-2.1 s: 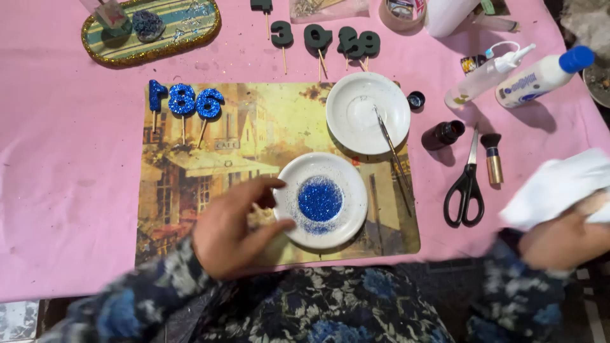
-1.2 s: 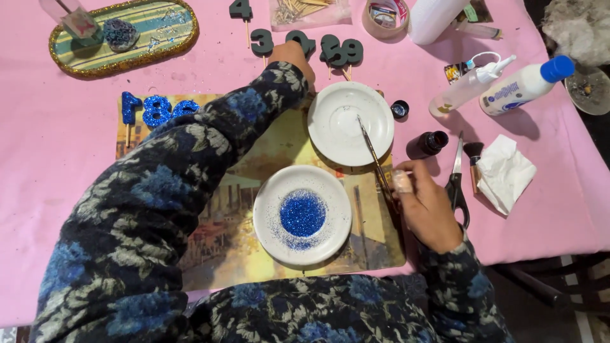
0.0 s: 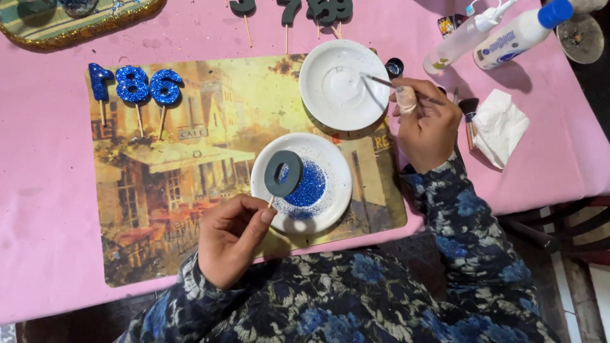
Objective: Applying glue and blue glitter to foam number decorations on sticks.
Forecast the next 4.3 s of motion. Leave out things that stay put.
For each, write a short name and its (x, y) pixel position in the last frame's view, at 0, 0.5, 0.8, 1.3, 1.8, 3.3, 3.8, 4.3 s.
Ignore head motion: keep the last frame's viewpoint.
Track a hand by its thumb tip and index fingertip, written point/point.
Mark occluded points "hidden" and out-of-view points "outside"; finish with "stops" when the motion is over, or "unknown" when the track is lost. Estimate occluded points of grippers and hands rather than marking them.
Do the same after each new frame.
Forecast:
foam number 0 on a stick: (283, 173) (264, 168) (268, 168) (276, 176) (277, 184) (289, 186) stops
thin brown paintbrush: (410, 92) (405, 95) (411, 100) (401, 108) (382, 212) (374, 208) (384, 211) (392, 208)
left hand: (271, 213)/(273, 216) (260, 203)/(264, 203) (263, 203)/(265, 203) (278, 209)/(275, 209) (291, 223)/(292, 222) (291, 230)/(286, 233) (289, 227)/(285, 231) (288, 224)/(284, 230)
right hand: (405, 90)/(395, 82) (413, 95)/(408, 92) (424, 104)/(421, 103) (415, 105)/(417, 115) (391, 227)/(385, 211) (366, 233)/(378, 205) (378, 240)/(390, 207) (395, 237)/(395, 210)

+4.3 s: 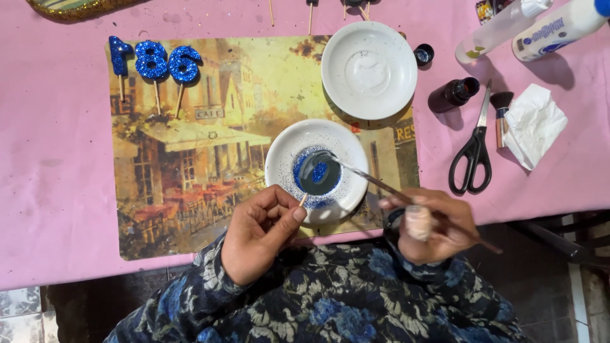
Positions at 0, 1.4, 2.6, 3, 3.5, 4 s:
thin brown paintbrush: (416, 204) (415, 193) (405, 188) (407, 191) (389, 196) (388, 195)
right hand: (414, 234)/(417, 206) (436, 186)/(418, 190) (414, 198)/(407, 184) (418, 208)/(407, 187) (401, 209)/(389, 192) (398, 208)/(389, 193)

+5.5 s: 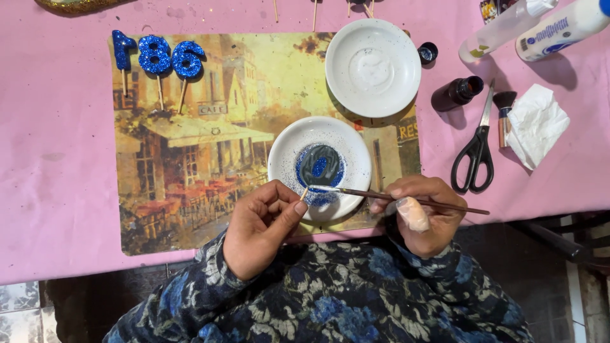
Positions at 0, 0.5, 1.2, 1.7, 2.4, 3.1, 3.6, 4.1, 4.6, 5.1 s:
thin brown paintbrush: (398, 199) (405, 198) (429, 110) (444, 94) (406, 202) (390, 206) (399, 208) (406, 205) (396, 207) (407, 192)
right hand: (402, 208)/(396, 197) (416, 212)/(403, 194) (421, 104)/(421, 100) (454, 93)/(447, 102) (423, 200)/(405, 196) (407, 210)/(390, 201) (414, 210)/(397, 203) (420, 203)/(404, 201) (404, 219)/(393, 206) (420, 204)/(406, 190)

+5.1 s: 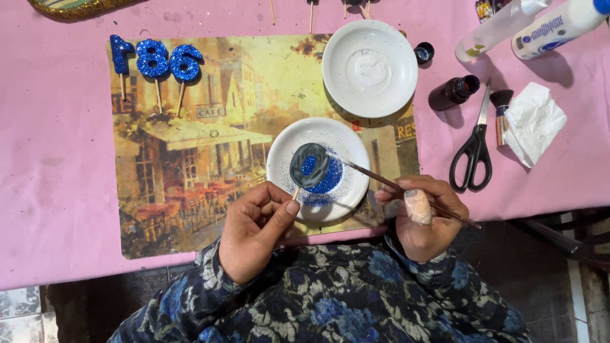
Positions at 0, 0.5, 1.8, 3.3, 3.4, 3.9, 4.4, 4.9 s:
foam number 0 on a stick: (309, 165) (311, 166) (318, 173) (218, 105) (215, 97) (225, 81) (287, 155) (317, 175)
thin brown paintbrush: (404, 191) (403, 191) (396, 189) (390, 122) stops
dark brown glitter bottle: (453, 93) (453, 93) (453, 93) (453, 93) (453, 93) (453, 93) (453, 93) (459, 114)
blue glitter number 6 on a stick: (186, 63) (186, 63) (186, 63) (186, 63) (186, 63) (186, 68) (198, 72) (198, 72)
left hand: (297, 205)/(297, 209) (298, 205)/(298, 210) (304, 212)/(299, 218) (212, 143)/(214, 147) (204, 132)/(201, 135) (211, 113)/(208, 118) (275, 196)/(278, 205) (302, 213)/(299, 224)
right hand: (417, 203)/(403, 188) (418, 201)/(404, 188) (404, 210)/(398, 185) (509, 114)/(539, 96) (503, 118)/(529, 101) (503, 125)/(527, 112) (444, 120)/(493, 77) (440, 123)/(457, 89)

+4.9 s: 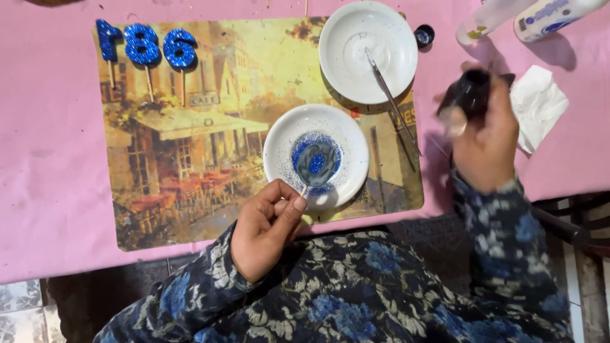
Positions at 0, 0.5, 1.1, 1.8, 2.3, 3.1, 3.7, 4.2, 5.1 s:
foam number 0 on a stick: (317, 162) (324, 169) (327, 169) (328, 168) (332, 171) (330, 176) (330, 174) (331, 176) (332, 179)
dark brown glitter bottle: (464, 98) (386, 161) (388, 161) (387, 162) (396, 168) (384, 179) (384, 177) (385, 174) (378, 172)
left hand: (302, 201)/(299, 212) (309, 203)/(305, 215) (312, 201)/(309, 214) (313, 201)/(309, 212) (317, 204)/(312, 215) (315, 206)/(308, 219) (314, 207)/(307, 215) (315, 208)/(308, 217) (317, 210)/(310, 219)
right hand: (443, 108)/(462, 72) (379, 185)/(403, 133) (382, 188)/(399, 141) (383, 189)/(393, 140) (393, 195)/(406, 145) (382, 199)/(391, 159) (388, 200)/(394, 161) (382, 200)/(399, 154) (376, 197)/(395, 153)

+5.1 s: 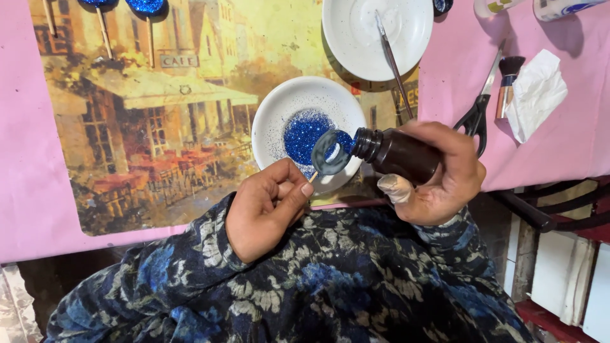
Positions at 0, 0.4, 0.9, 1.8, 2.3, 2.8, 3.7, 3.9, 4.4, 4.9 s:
dark brown glitter bottle: (398, 155) (399, 153) (395, 157) (381, 165) (374, 171) (370, 177) (376, 179) (377, 177) (388, 175) (396, 167)
right hand: (393, 185)/(419, 131) (394, 185)/(414, 129) (389, 184)/(414, 131) (376, 193)/(395, 138) (376, 203)/(389, 147) (373, 203)/(378, 151) (378, 209)/(388, 155) (379, 203)/(387, 155) (388, 206)/(402, 150) (397, 190)/(420, 143)

